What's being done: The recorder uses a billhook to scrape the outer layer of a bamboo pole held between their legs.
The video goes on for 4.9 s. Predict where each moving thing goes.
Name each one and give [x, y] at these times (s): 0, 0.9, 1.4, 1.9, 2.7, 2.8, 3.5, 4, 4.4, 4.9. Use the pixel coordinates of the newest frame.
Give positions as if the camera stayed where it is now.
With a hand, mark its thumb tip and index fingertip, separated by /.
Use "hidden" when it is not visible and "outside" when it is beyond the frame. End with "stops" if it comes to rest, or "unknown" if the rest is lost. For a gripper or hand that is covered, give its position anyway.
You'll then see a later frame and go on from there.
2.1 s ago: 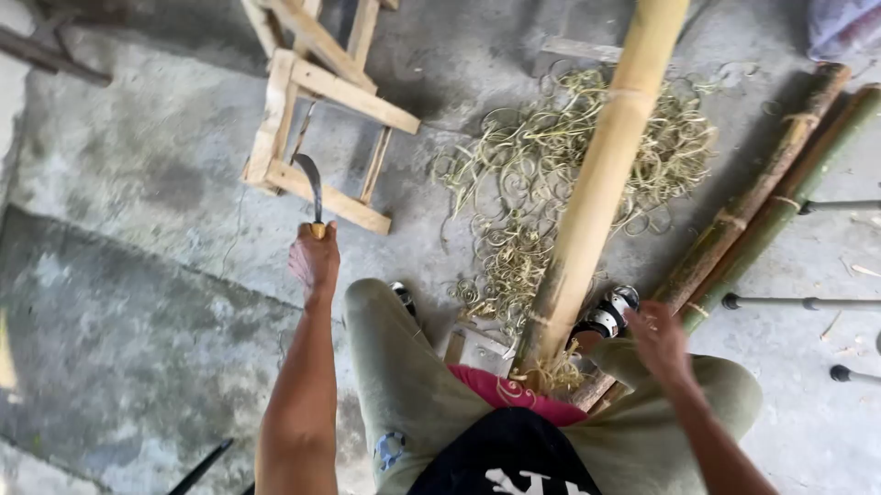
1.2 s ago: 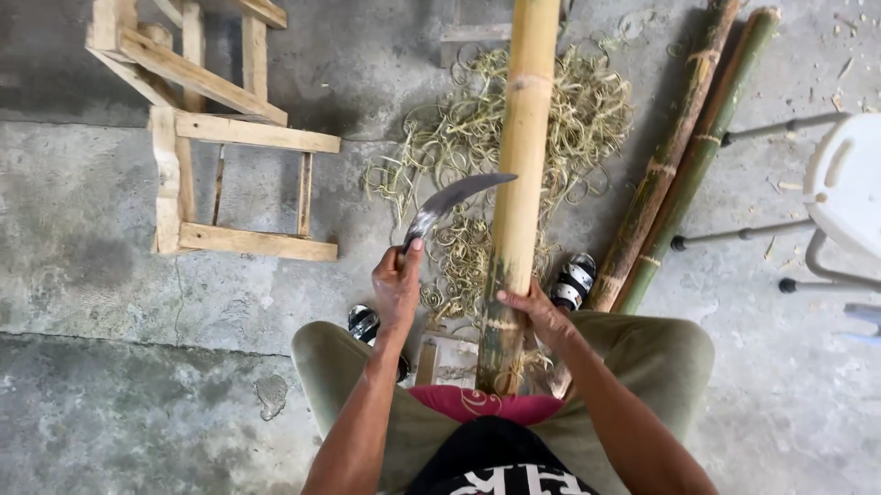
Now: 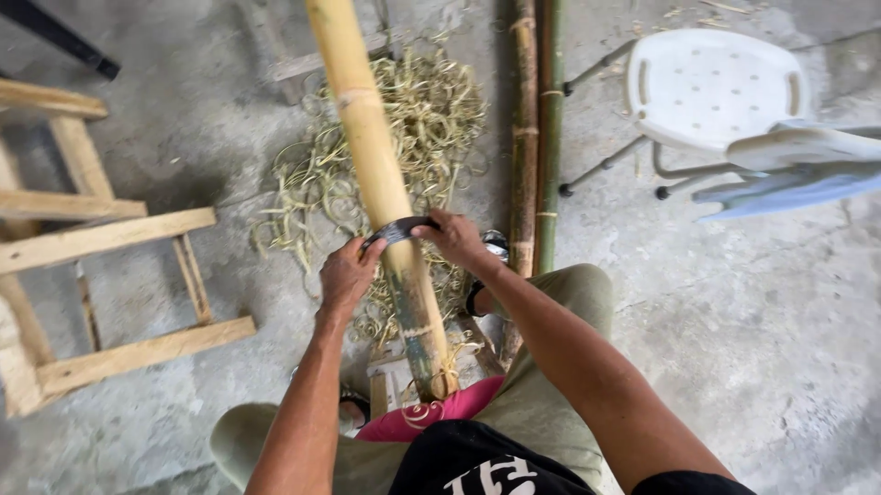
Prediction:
curved billhook with wooden handle: [394, 231] [398, 239] [423, 364] [398, 254] [399, 240] [401, 244] [407, 271] [415, 290] [415, 316] [412, 281]
left hand: [385, 242]/[369, 254] [388, 256]/[369, 267] [411, 372]/[391, 384] [387, 264]/[374, 278] [387, 258]/[372, 266] [387, 259]/[371, 266] [389, 289]/[380, 306] [399, 308]/[385, 320] [403, 332]/[390, 347] [400, 298]/[383, 306]
right hand: [412, 231]/[430, 229] [419, 245]/[445, 241] [456, 360]/[475, 358] [426, 243]/[443, 246] [422, 244]/[441, 241] [422, 249]/[442, 244] [431, 265]/[439, 270] [436, 289]/[454, 287] [445, 311]/[448, 313] [432, 281]/[452, 275]

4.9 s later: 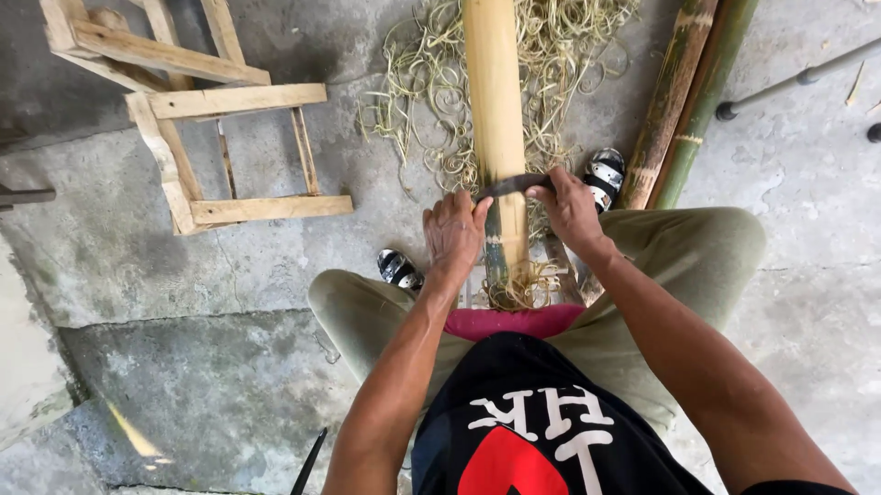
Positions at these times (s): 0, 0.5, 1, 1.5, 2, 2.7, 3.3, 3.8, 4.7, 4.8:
curved billhook with wooden handle: [505, 186] [505, 191] [508, 188] [512, 221] [506, 252] [510, 235] [501, 277] [496, 140] [498, 138] [497, 180]
left hand: [488, 201]/[469, 207] [485, 207]/[471, 225] [492, 203]/[473, 213] [494, 237]/[476, 243] [491, 263]/[473, 261] [490, 250]/[474, 265] [482, 286]/[468, 280] [473, 151]/[462, 162] [474, 155]/[462, 161] [477, 188]/[465, 194]
right hand: [527, 190]/[552, 187] [539, 187]/[545, 197] [530, 195]/[552, 190] [553, 220]/[548, 219] [544, 255]/[552, 260] [544, 235]/[556, 243] [538, 287]/[554, 286] [529, 147]/[554, 152] [531, 150]/[554, 156] [534, 185]/[552, 192]

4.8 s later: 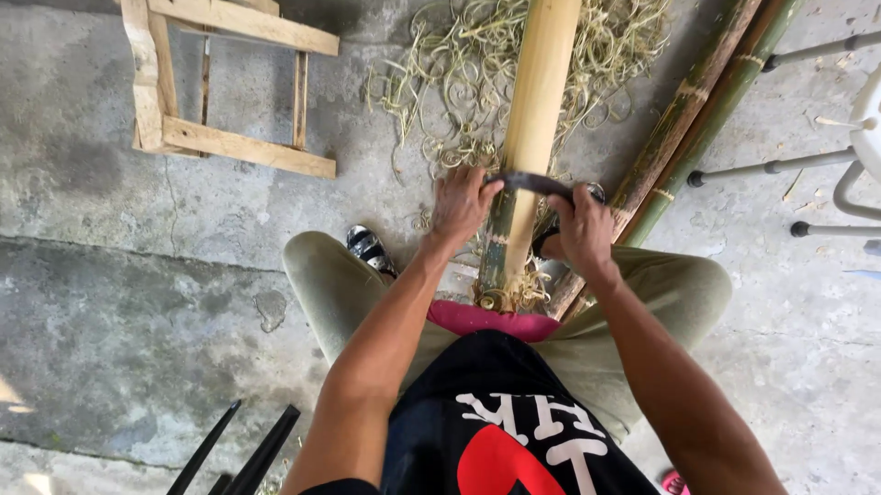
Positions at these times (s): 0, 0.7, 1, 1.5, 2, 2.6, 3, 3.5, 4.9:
curved billhook with wooden handle: [520, 180] [533, 136] [509, 211] [525, 155] [498, 247] [530, 150] [491, 269] [526, 149] [507, 245]
left hand: [501, 183]/[483, 186] [513, 142]/[495, 146] [491, 213]/[474, 211] [501, 157]/[484, 167] [477, 250]/[460, 252] [507, 149]/[492, 148] [472, 270]/[455, 273] [506, 154]/[493, 151] [486, 250]/[469, 250]
right hand: [555, 194]/[568, 205] [565, 152]/[586, 165] [544, 226]/[556, 238] [563, 167]/[572, 180] [527, 265]/[547, 277] [570, 167]/[581, 182] [518, 286]/[538, 291] [558, 159]/[577, 177] [542, 256]/[554, 265]

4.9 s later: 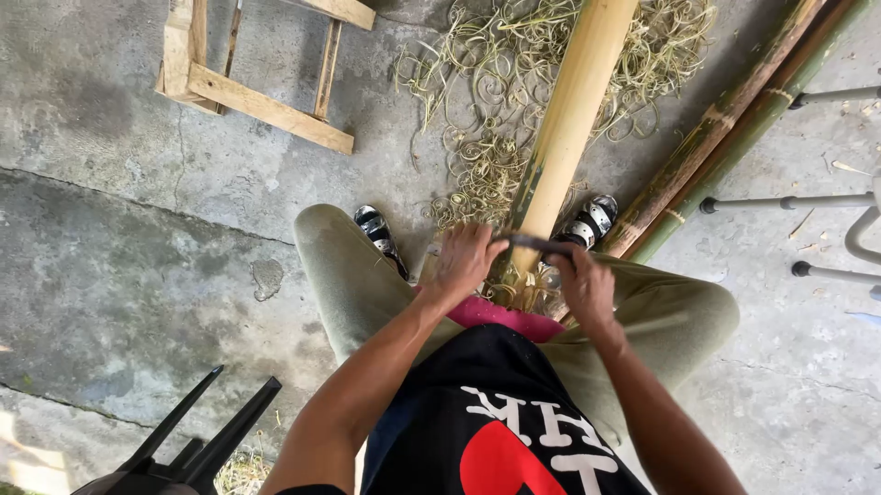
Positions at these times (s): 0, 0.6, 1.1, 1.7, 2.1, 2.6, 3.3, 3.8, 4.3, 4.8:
curved billhook with wooden handle: [524, 241] [379, 148] [410, 182] [490, 135] [567, 111] [510, 246] [544, 180] [539, 188] [559, 136] [540, 195]
pale scraped bamboo pole: [563, 140] [558, 121] [564, 120] [565, 129] stops
left hand: [504, 242]/[485, 241] [378, 194]/[391, 211] [403, 220]/[411, 237] [448, 157]/[448, 164] [551, 121]/[528, 125] [490, 250]/[474, 247] [524, 182]/[506, 187] [517, 200]/[494, 206] [539, 136]/[519, 142] [520, 196]/[499, 198]
right hand: [556, 257]/[567, 267] [508, 173]/[558, 168] [517, 197]/[542, 173] [672, 125]/[682, 134] [587, 129]/[610, 134] [543, 252]/[552, 270] [576, 188]/[581, 204] [560, 204]/[573, 219] [581, 147]/[594, 155] [569, 205]/[573, 219]

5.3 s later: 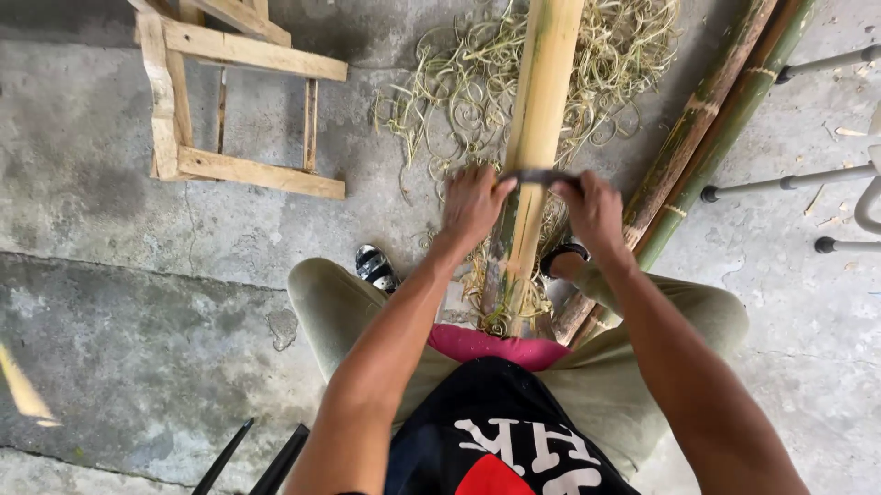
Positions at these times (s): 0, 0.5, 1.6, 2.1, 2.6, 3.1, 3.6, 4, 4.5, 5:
curved billhook with wooden handle: [534, 175] [525, 212] [526, 212] [515, 247] [506, 300] [502, 296] [509, 280] [511, 237] [510, 249] [499, 259]
left hand: [513, 182]/[495, 183] [505, 218]/[487, 217] [506, 219]/[489, 219] [498, 259]/[478, 258] [489, 309]/[471, 305] [488, 305]/[471, 300] [490, 286]/[471, 286] [490, 246]/[472, 250] [490, 256]/[474, 256] [482, 267]/[470, 262]
right hand: [563, 181]/[575, 192] [546, 226]/[565, 238] [549, 221]/[563, 230] [535, 259]/[553, 268] [534, 311]/[540, 307] [561, 304]/[548, 296] [544, 290]/[544, 289] [546, 250]/[558, 258] [544, 261]/[556, 271] [543, 274]/[555, 282]

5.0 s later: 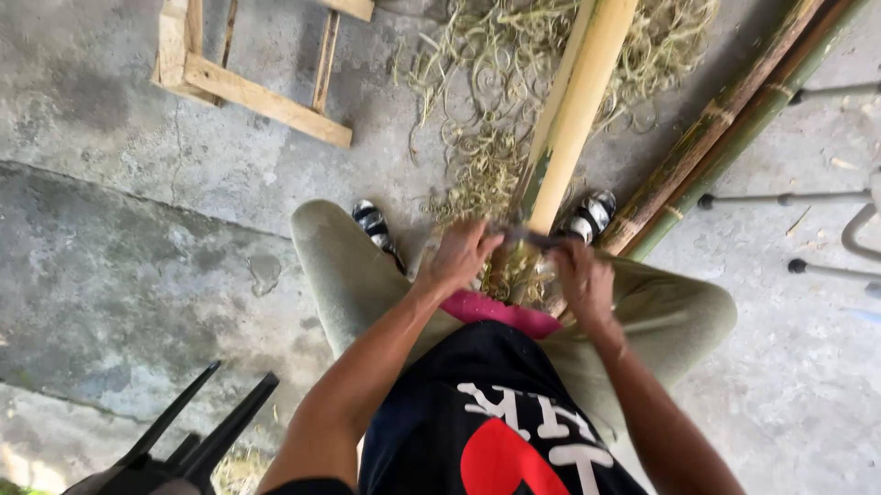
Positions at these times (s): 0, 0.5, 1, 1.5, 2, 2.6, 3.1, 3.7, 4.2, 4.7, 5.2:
curved billhook with wooden handle: [519, 234] [513, 262] [516, 241] [505, 257] [398, 148] [491, 96] [583, 98] [528, 237] [587, 110] [544, 206] [564, 159]
left hand: [502, 239]/[488, 232] [496, 265]/[476, 260] [497, 245]/[478, 244] [475, 269]/[467, 269] [399, 196]/[411, 209] [455, 146]/[458, 159] [562, 104]/[541, 105] [505, 242]/[488, 237] [560, 116]/[542, 120] [523, 214]/[505, 214] [541, 165]/[522, 170]
right hand: [559, 256]/[568, 266] [549, 271]/[562, 275] [550, 266]/[559, 267] [561, 266]/[569, 276] [498, 209]/[569, 213] [583, 208]/[588, 204] [602, 117]/[625, 126] [552, 249]/[564, 260] [610, 127]/[617, 135] [574, 222]/[578, 233] [593, 173]/[594, 180]

